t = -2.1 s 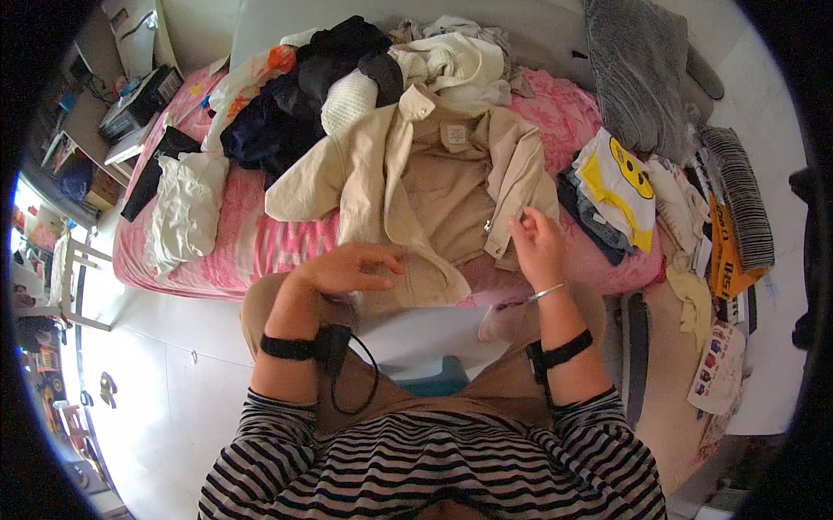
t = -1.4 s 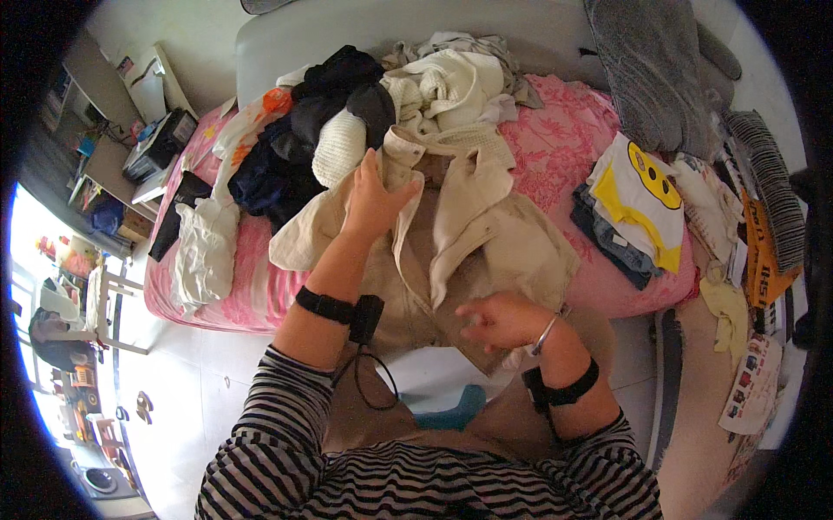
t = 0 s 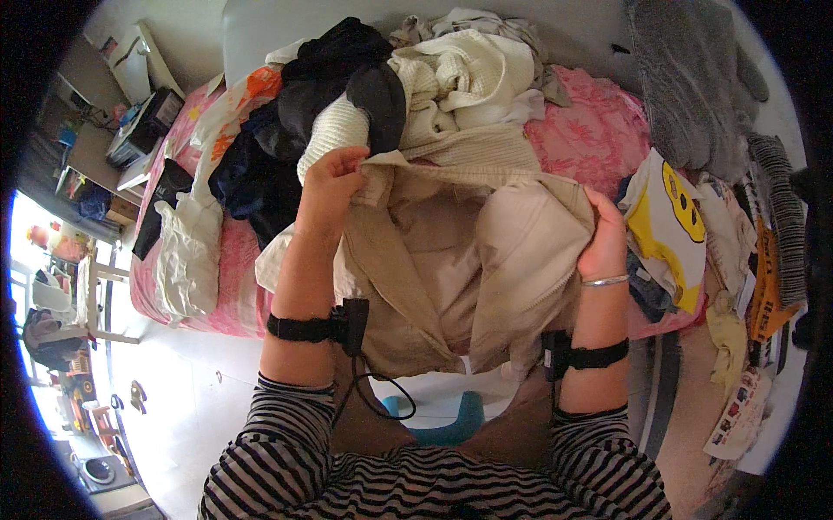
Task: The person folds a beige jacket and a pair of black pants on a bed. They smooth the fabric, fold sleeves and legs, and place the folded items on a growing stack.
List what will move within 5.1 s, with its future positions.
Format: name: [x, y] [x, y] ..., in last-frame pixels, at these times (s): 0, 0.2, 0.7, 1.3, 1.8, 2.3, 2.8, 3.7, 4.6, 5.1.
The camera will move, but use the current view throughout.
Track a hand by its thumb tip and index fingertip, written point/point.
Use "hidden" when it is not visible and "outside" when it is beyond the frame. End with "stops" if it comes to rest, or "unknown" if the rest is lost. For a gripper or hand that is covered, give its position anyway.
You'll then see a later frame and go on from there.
beige jacket: [449, 253] [449, 257] [452, 261] [454, 259] [463, 256] [434, 235] [448, 249] [474, 237] [438, 256] [445, 256]
left hand: [363, 175]/[369, 157] [342, 184]/[354, 179] [340, 170]/[343, 167] [335, 153]/[353, 166] [432, 175]/[446, 133] [414, 89]/[405, 94] [459, 173]/[444, 161] [428, 135]/[438, 135] [416, 304]/[406, 293] [428, 337]/[428, 336]
right hand: [590, 184]/[570, 179] [577, 196]/[561, 190] [584, 183]/[559, 183] [576, 191]/[564, 179] [543, 182]/[527, 164] [490, 227]/[480, 199] [476, 232]/[487, 216] [535, 261]/[548, 243] [466, 310]/[473, 307] [468, 332]/[486, 325]

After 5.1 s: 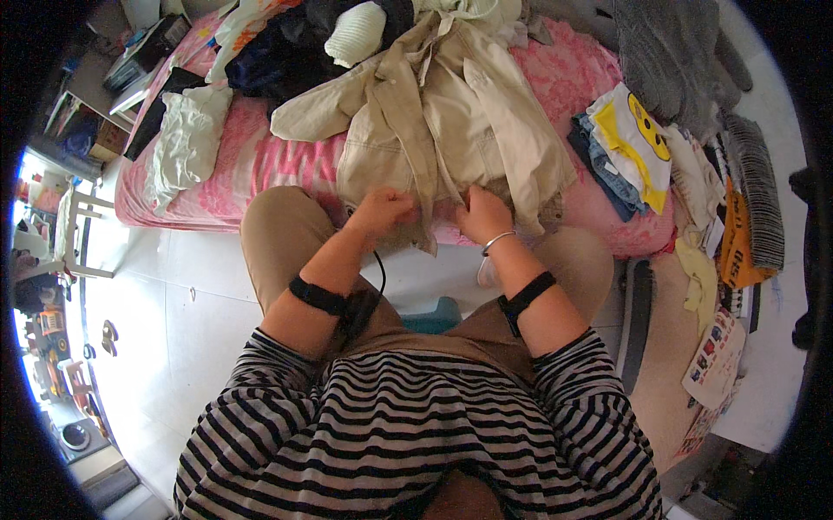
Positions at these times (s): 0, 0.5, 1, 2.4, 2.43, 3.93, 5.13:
beige jacket: [436, 130] [428, 135] [417, 134] [421, 123] [422, 125] [428, 139] [427, 138]
left hand: [414, 208]/[414, 211] [428, 229]/[432, 233] [446, 239]/[450, 239] [463, 249]/[468, 248] [463, 247]/[468, 250] [467, 246]/[469, 255] [455, 239]/[465, 244]
right hand: [452, 206]/[469, 203] [439, 211]/[445, 214] [472, 192]/[461, 182] [406, 127]/[416, 106] [410, 123]/[421, 106] [453, 121]/[455, 120] [478, 215]/[476, 211]

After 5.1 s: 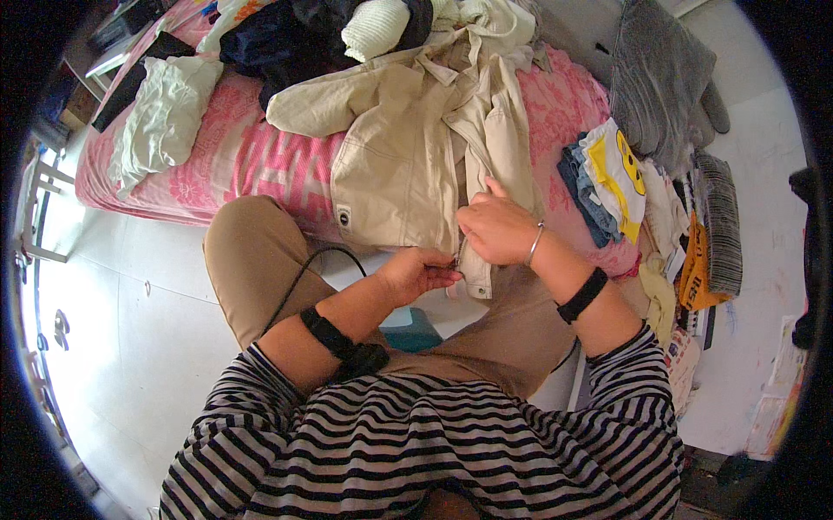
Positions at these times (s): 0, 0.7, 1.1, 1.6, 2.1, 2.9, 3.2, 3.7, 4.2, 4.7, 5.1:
left hand: [446, 255]/[454, 260] [445, 260]/[455, 259] [447, 257]/[454, 257] [437, 263]/[434, 267] [424, 237]/[426, 244] [429, 234]/[428, 243] [427, 240]/[420, 252] [422, 241]/[424, 244] [420, 243]/[423, 246] [417, 246]/[421, 250] [421, 250]/[421, 244]
right hand: [474, 234]/[472, 230] [466, 223]/[467, 217] [470, 258]/[471, 250] [450, 252]/[450, 250] [444, 246]/[447, 244] [447, 237]/[450, 238] [445, 228]/[449, 230] [441, 249]/[449, 234] [434, 259]/[445, 252] [434, 258]/[444, 253] [432, 248]/[441, 245]

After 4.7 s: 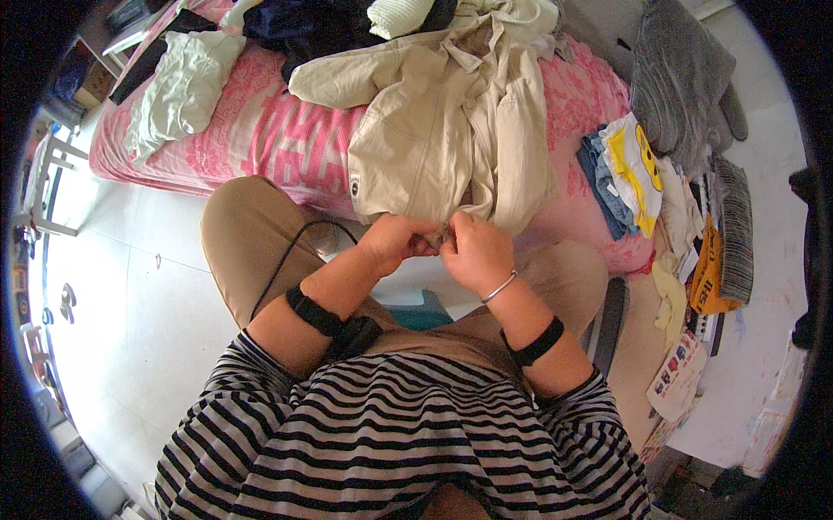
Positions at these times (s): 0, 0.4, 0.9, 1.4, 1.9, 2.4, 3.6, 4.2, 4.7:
beige jacket: [445, 127] [445, 129] [444, 135] [441, 127] [442, 127] [431, 129] [450, 119] [455, 109] [450, 115]
left hand: [433, 222]/[436, 228] [437, 226]/[437, 221] [430, 233]/[426, 218] [435, 245]/[419, 264] [437, 237]/[414, 264] [436, 262]/[413, 277] [443, 76]/[436, 70] [466, 72]/[472, 53] [461, 77]/[476, 52]
right hand: [450, 235]/[460, 231] [448, 224]/[457, 222] [472, 144]/[484, 149] [489, 56]/[500, 59] [481, 68]/[494, 63] [472, 104]/[487, 84] [472, 85]/[477, 86] [477, 80]/[481, 81] [475, 87]/[478, 86]

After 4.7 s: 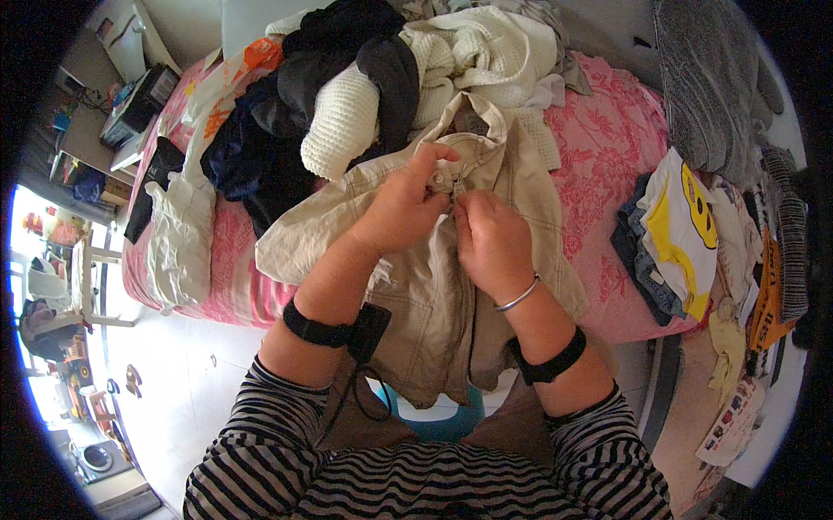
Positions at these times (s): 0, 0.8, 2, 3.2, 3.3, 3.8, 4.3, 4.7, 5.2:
left hand: [442, 199]/[453, 158] [431, 204]/[442, 165] [441, 206]/[440, 195] [428, 194]/[440, 173] [431, 194]/[444, 171] [428, 177]/[438, 162] [443, 170]/[440, 171] [449, 174]/[447, 179] [455, 185]/[444, 184]
right hand: [463, 211]/[466, 207] [472, 188]/[474, 180] [466, 203]/[466, 193] [489, 206]/[489, 200] [488, 208]/[490, 202] [487, 205]/[488, 198] [464, 197]/[466, 187] [463, 191]/[464, 180] [454, 199]/[466, 184]

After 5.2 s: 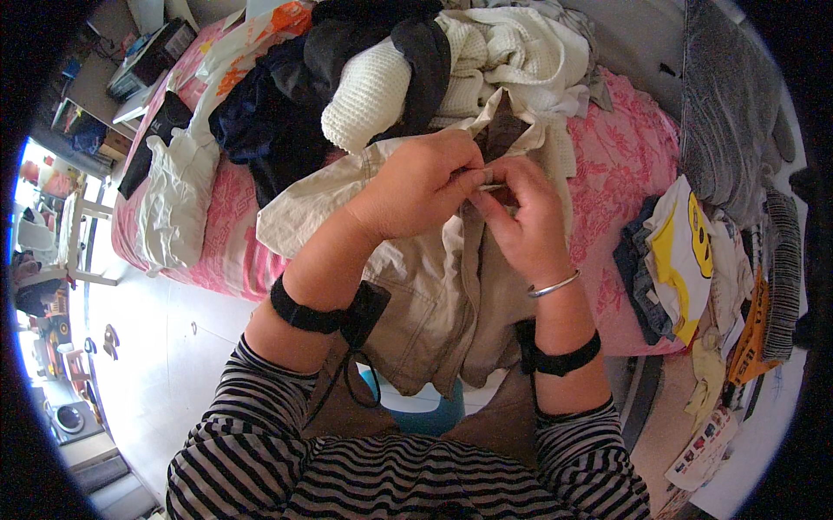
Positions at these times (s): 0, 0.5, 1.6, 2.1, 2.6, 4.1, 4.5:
left hand: [481, 177]/[470, 175] [481, 192]/[470, 184] [449, 177]/[449, 170] [458, 161]/[447, 154] [467, 184]/[458, 166] [408, 111]/[407, 131] [402, 105]/[408, 122]
right hand: [476, 190]/[490, 178] [473, 199]/[487, 192] [512, 175]/[500, 169] [519, 177]/[513, 168] [512, 176]/[509, 172] [555, 163]/[526, 142] [554, 166]/[528, 144]

